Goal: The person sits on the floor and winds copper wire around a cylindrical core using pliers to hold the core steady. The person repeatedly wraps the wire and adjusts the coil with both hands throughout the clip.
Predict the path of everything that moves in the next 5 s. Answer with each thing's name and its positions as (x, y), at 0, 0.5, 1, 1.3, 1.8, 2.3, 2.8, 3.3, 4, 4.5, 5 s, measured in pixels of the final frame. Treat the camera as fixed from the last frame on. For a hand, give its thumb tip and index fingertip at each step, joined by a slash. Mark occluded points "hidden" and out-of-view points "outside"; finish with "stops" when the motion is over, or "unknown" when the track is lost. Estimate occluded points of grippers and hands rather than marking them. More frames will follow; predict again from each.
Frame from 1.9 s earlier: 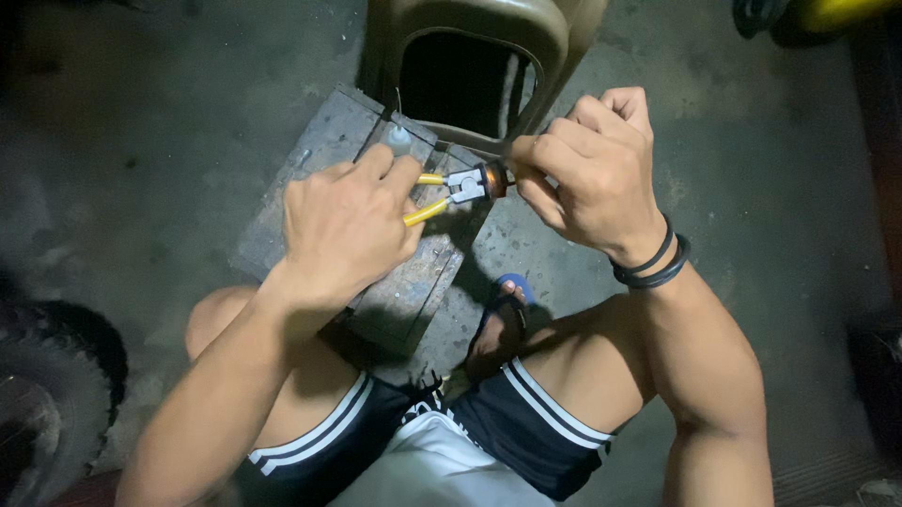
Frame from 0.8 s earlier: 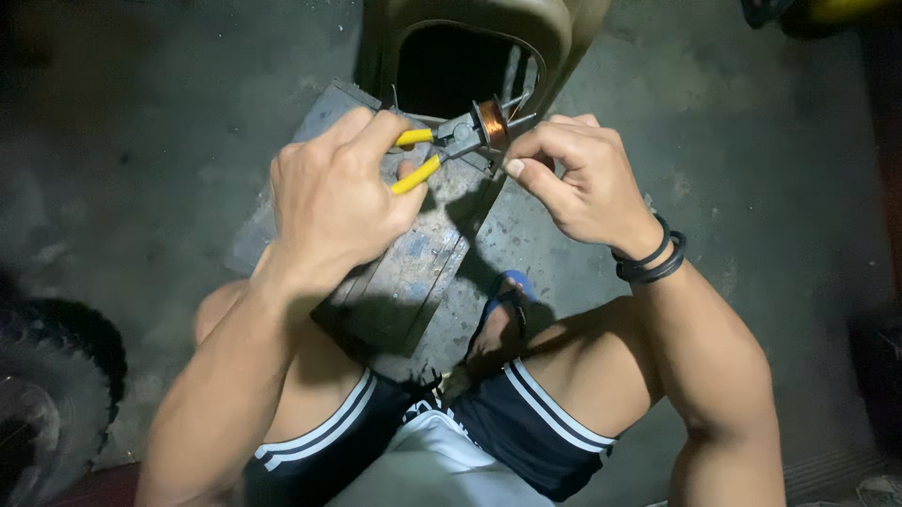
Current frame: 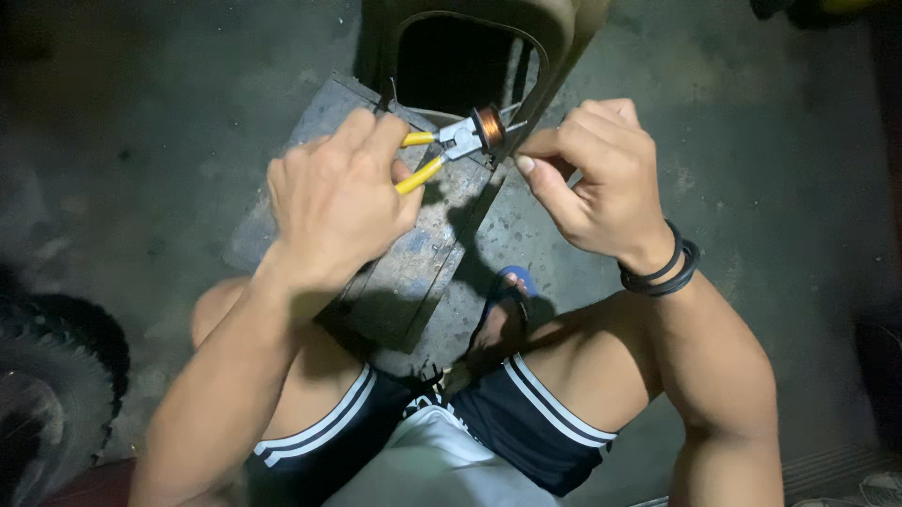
yellow-handled pliers: (441, 145) (455, 188) (459, 192) (444, 136) (437, 133) (452, 170) (461, 195) (436, 134) (435, 130) (441, 141) (454, 178)
copper wire coil on black core: (489, 127) (505, 179) (514, 188) (495, 121) (487, 111) (502, 161) (515, 193) (485, 113) (484, 107) (489, 122) (504, 167)
left hand: (404, 167)/(391, 151) (410, 196)/(406, 175) (422, 190)/(416, 178) (401, 153)/(402, 129) (397, 150)/(395, 128) (408, 179)/(401, 166) (426, 197)/(413, 183) (399, 155)/(394, 128) (393, 152)/(392, 128) (404, 161)/(389, 144) (395, 170)/(400, 168)
right hand: (525, 153)/(529, 166) (536, 140)/(527, 144) (520, 140)/(522, 151) (512, 151)/(512, 158) (518, 156)/(520, 170) (530, 127)/(550, 154) (516, 136)/(517, 147) (505, 146)/(508, 157) (516, 156)/(522, 164) (545, 141)/(538, 155) (527, 140)/(529, 143)

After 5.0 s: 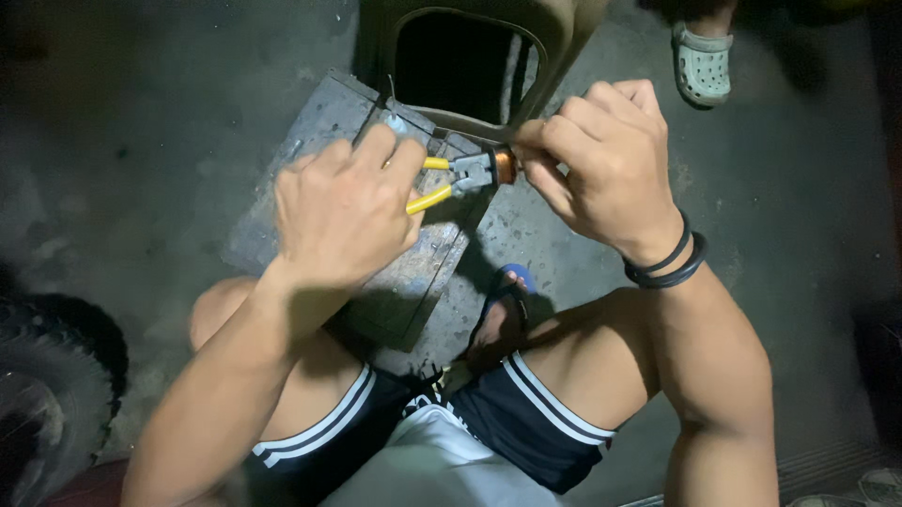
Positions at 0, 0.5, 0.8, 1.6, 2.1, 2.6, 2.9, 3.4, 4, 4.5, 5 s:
yellow-handled pliers: (452, 176) (457, 187) (441, 143) (432, 128) (451, 157) (462, 189) (443, 134) (432, 130) (453, 170) (457, 182) (438, 143)
copper wire coil on black core: (503, 165) (513, 183) (495, 122) (483, 99) (500, 142) (520, 187) (496, 113) (482, 106) (503, 158) (512, 178) (490, 124)
left hand: (393, 168)/(398, 166) (412, 186)/(409, 178) (404, 157)/(407, 138) (395, 150)/(393, 123) (409, 168)/(398, 158) (412, 181)/(415, 174) (402, 146)/(398, 134) (389, 150)/(383, 134) (401, 178)/(400, 164) (409, 188)/(409, 176) (390, 159)/(388, 140)
right hand: (526, 137)/(528, 140) (518, 135)/(517, 143) (509, 132)/(512, 151) (525, 144)/(526, 162) (540, 123)/(541, 142) (523, 131)/(523, 140) (511, 133)/(517, 146) (512, 144)/(519, 163) (539, 131)/(531, 139) (512, 136)/(511, 141) (501, 152)/(509, 167)

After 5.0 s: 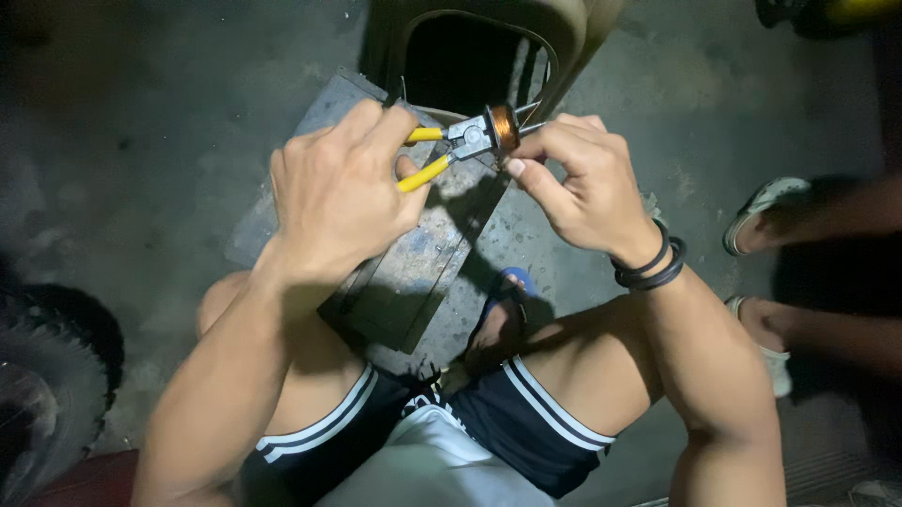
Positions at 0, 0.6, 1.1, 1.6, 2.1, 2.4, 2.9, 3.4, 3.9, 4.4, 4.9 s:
yellow-handled pliers: (448, 145) (452, 159) (472, 200) (450, 145) (456, 160) (461, 175) (470, 198) (449, 147) (454, 160) (469, 201) (456, 164)
copper wire coil on black core: (502, 128) (503, 149) (529, 197) (504, 131) (509, 150) (516, 170) (528, 198) (504, 134) (506, 149) (526, 199) (516, 152)
left hand: (400, 160)/(399, 141) (407, 175)/(399, 156) (423, 208)/(421, 191) (391, 157)/(398, 142) (410, 169)/(402, 157) (403, 178)/(406, 171) (426, 190)/(418, 187) (395, 153)/(397, 146) (401, 166)/(396, 162) (411, 203)/(414, 190) (414, 163)/(406, 159)
right hand: (512, 157)/(518, 171) (553, 153)/(542, 167) (537, 134)/(541, 143) (515, 165)/(519, 168) (551, 167)/(556, 180) (551, 140)/(553, 163) (537, 144)/(541, 148) (517, 168)/(523, 166) (553, 152)/(557, 179) (565, 127)/(555, 154) (523, 167)/(534, 172)

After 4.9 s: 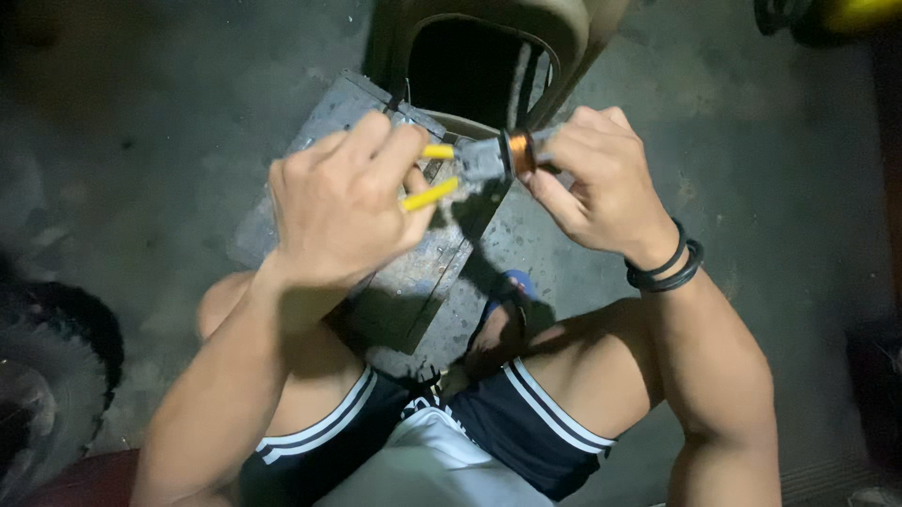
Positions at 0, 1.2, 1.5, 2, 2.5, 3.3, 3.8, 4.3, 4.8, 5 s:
yellow-handled pliers: (459, 165) (476, 211) (453, 167) (446, 154) (461, 188) (473, 205) (437, 149) (453, 179) (456, 189) (466, 207)
copper wire coil on black core: (519, 154) (536, 210) (511, 159) (498, 142) (512, 184) (533, 206) (492, 133) (506, 172) (510, 184) (520, 205)
left hand: (417, 163)/(410, 160) (416, 208)/(425, 193) (397, 168)/(407, 160) (398, 166)/(393, 151) (403, 189)/(408, 173) (428, 179)/(426, 183) (379, 153)/(379, 150) (391, 185)/(398, 174) (400, 191)/(405, 175) (391, 202)/(406, 196)
right hand: (525, 168)/(536, 174) (541, 158)/(541, 165) (519, 174)/(534, 186) (521, 184)/(531, 197) (553, 145)/(549, 164) (526, 148)/(526, 158) (531, 167)/(532, 191) (533, 157)/(540, 171) (546, 154)/(545, 165) (556, 123)/(555, 156)

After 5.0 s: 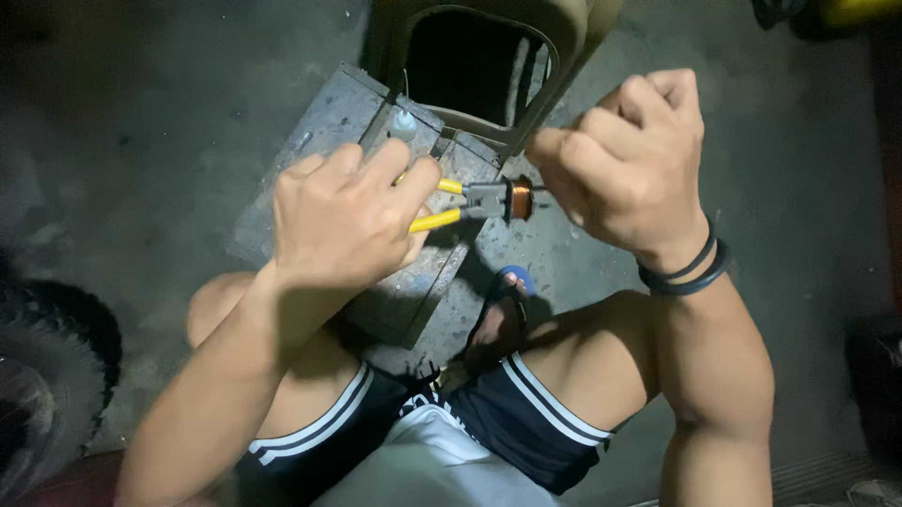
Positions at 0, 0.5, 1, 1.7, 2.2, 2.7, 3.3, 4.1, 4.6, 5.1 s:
yellow-handled pliers: (464, 201) (438, 162) (421, 175) (437, 212) (440, 209) (423, 142) (439, 197) (437, 173) stops
copper wire coil on black core: (519, 199) (495, 155) (472, 165) (491, 209) (498, 203) (471, 129) (492, 191) (493, 167) (488, 151) (498, 162)
left hand: (388, 196)/(404, 191) (381, 153)/(384, 153) (383, 181)/(367, 168) (369, 210)/(378, 205) (409, 186)/(384, 203) (375, 145)/(370, 138) (387, 196)/(382, 186) (409, 166)/(373, 170) unknown
right hand: (554, 115)/(554, 148) (500, 173)/(525, 184) (495, 194)/(508, 206) (519, 155)/(535, 193) (506, 175)/(499, 178) (508, 170)/(504, 193) (510, 147)/(551, 190) (502, 162)/(503, 167) (505, 195)/(510, 189) (544, 151)/(614, 200)

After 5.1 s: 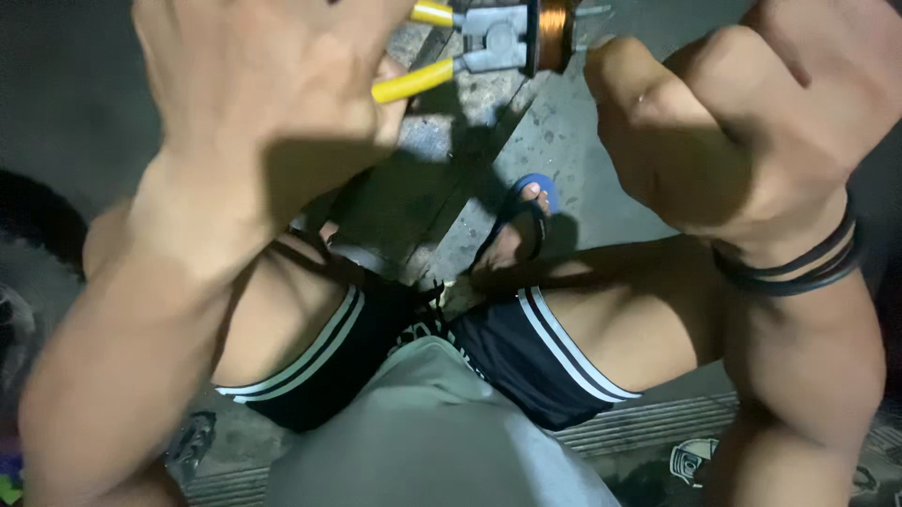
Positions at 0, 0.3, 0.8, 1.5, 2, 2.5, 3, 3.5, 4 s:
yellow-handled pliers: (461, 42) (469, 75) (480, 45) outside (464, 0) (479, 39) outside outside (465, 12)
copper wire coil on black core: (551, 35) (557, 73) (569, 54) outside (553, 1) (566, 45) outside outside (542, 8)
left hand: (355, 24)/(317, 13) (386, 55)/(377, 36) (381, 8)/(384, 8) outside outside (403, 14)/(382, 6) outside outside (395, 4)/(379, 6)
right hand: (630, 17)/(733, 114) outside/(640, 25) outside (560, 15)/(562, 25) outside/(661, 18) outside outside/(552, 6) outside/(603, 38) (581, 35)/(606, 69)

